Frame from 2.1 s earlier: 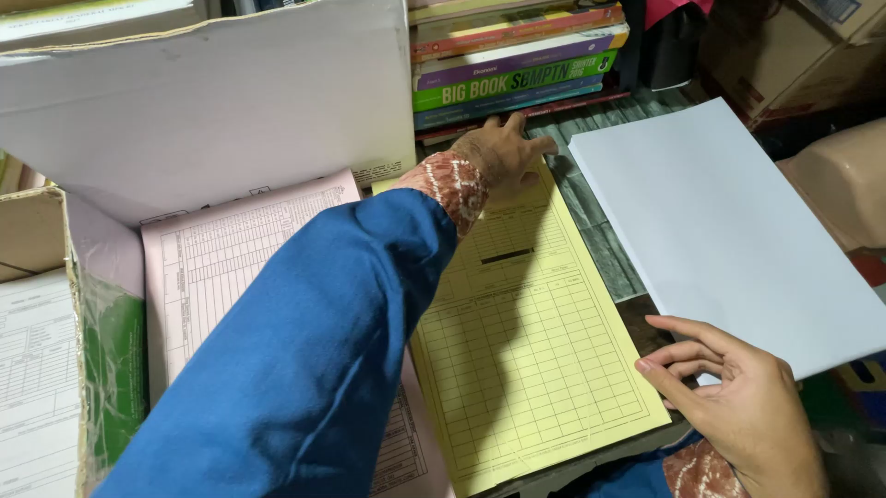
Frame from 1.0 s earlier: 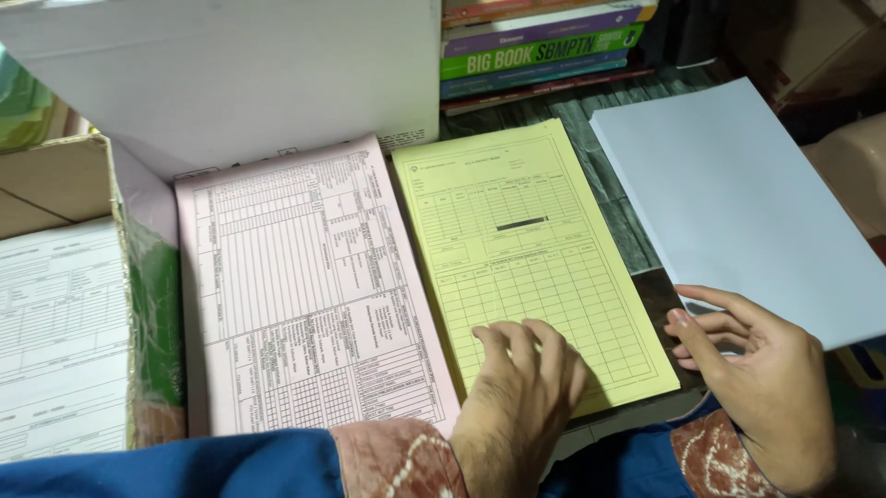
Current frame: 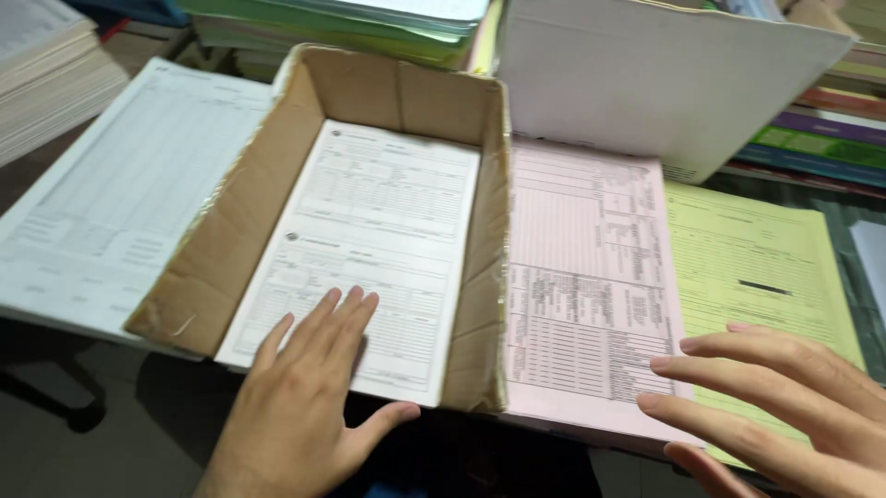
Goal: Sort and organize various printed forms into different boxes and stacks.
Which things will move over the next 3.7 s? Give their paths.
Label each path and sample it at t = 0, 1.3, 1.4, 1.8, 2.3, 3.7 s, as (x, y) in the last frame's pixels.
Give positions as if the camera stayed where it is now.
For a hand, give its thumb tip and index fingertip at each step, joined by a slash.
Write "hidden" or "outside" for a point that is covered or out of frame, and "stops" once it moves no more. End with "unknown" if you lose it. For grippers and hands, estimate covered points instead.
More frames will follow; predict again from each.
white form with two logos and tables: (363, 242) (264, 209) (187, 164) (15, 166) (122, 206) (70, 197)
left hand: (414, 413)/(371, 297) (168, 342)/(162, 337) (62, 304)/(31, 299) outside outside (278, 373)/(288, 352)
right hand: (664, 444)/(643, 394) (376, 403)/(301, 255) (304, 300)/(254, 194) (125, 160)/(95, 76) (190, 109)/(196, 72) (120, 63)/outside

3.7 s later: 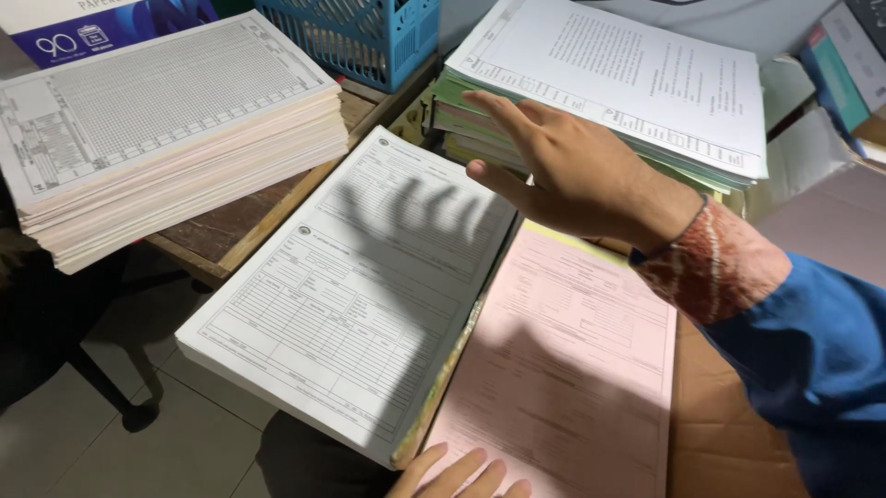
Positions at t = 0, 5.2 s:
left hand: outside/(522, 487) outside

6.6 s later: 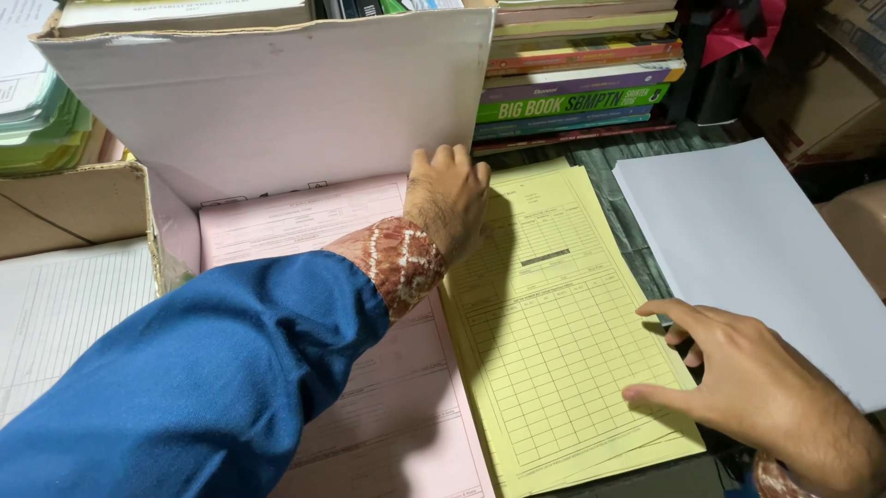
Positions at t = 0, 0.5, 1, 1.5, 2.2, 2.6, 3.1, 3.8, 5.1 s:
left hand: (488, 233)/(472, 182) (570, 208)/(561, 162) (562, 208)/(561, 163) (620, 202)/(605, 185) (496, 310)/(487, 286) outside (511, 463)/(563, 472) (512, 453)/(546, 459) outside
right hand: (629, 400)/(643, 312) (677, 483)/(648, 334) (679, 491)/(641, 340) (668, 482)/(639, 336) (671, 478)/(643, 335) (569, 258)/(553, 220) (459, 216)/(422, 195) (452, 198)/(465, 176) (269, 214)/(291, 232)

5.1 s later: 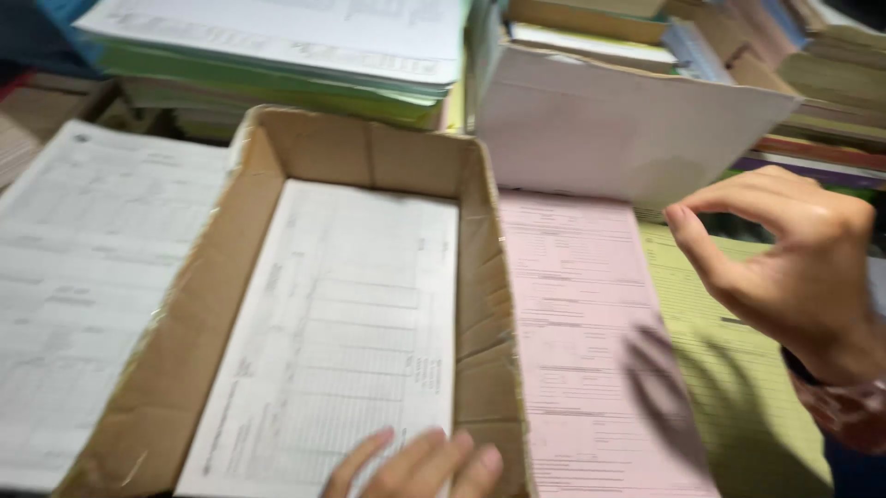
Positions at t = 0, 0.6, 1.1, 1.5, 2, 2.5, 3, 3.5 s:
white form with ruled table: (346, 332) (344, 345) (337, 375) (18, 294) (28, 295) (151, 305) (95, 312) (73, 313)
left hand: (430, 488)/(455, 429) outside/(359, 497) outside outside outside outside outside outside
right hand: (673, 201)/(680, 218) (438, 331)/(427, 319) (407, 379)/(388, 332) (273, 315)/(237, 211) (138, 239)/(127, 174) (171, 194)/(164, 143) (197, 184)/(174, 141) (200, 178)/(177, 136)

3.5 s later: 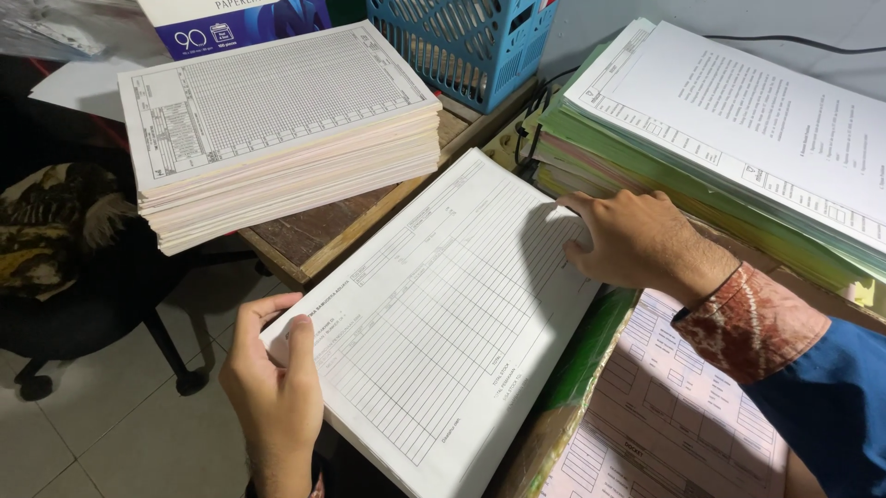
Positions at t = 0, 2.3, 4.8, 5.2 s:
white form with ruled table: (443, 318) outside outside hidden
pink docket form with blue print: (678, 422) outside outside outside
left hand: (293, 322)/(294, 298) outside outside outside
right hand: (571, 243)/(559, 195) outside outside unknown

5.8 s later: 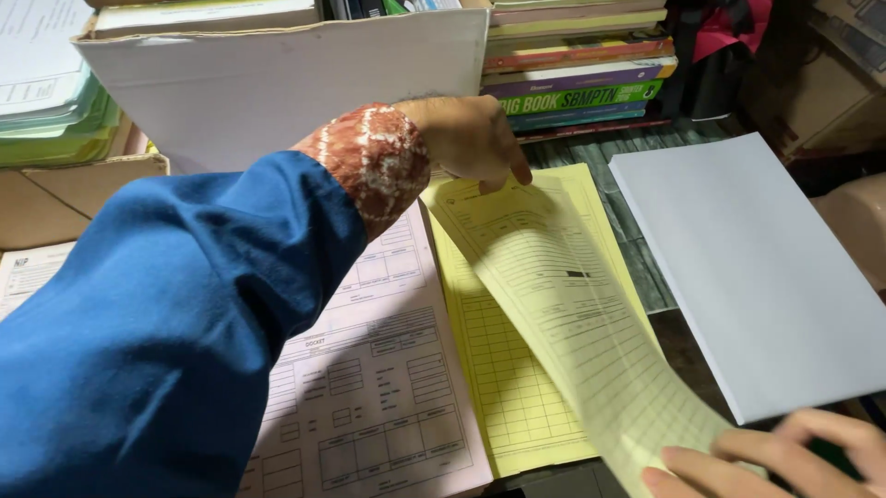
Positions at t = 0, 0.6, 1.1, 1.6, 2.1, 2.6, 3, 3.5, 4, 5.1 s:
yellow form with black bar: (588, 318) (555, 311) (552, 310) (548, 318) (553, 315) (545, 301) (561, 305) stops
left hand: (487, 181)/(533, 181) (503, 185)/(533, 169) (551, 191)/(538, 156) (574, 198)/(581, 164) (599, 181)/(593, 144) (574, 428)/(562, 360) (508, 276)/(489, 232) (456, 235)/(448, 209) (496, 239)/(478, 203) (672, 448)/(704, 417)
right hand: (675, 490)/(633, 456) (616, 401)/(608, 325) (661, 482)/(641, 318) (658, 462)/(638, 321) (662, 469)/(643, 322) (667, 453)/(636, 317) (670, 459)/(639, 322) (633, 189)/(615, 174) (624, 153)/(598, 161) (637, 152)/(599, 157)

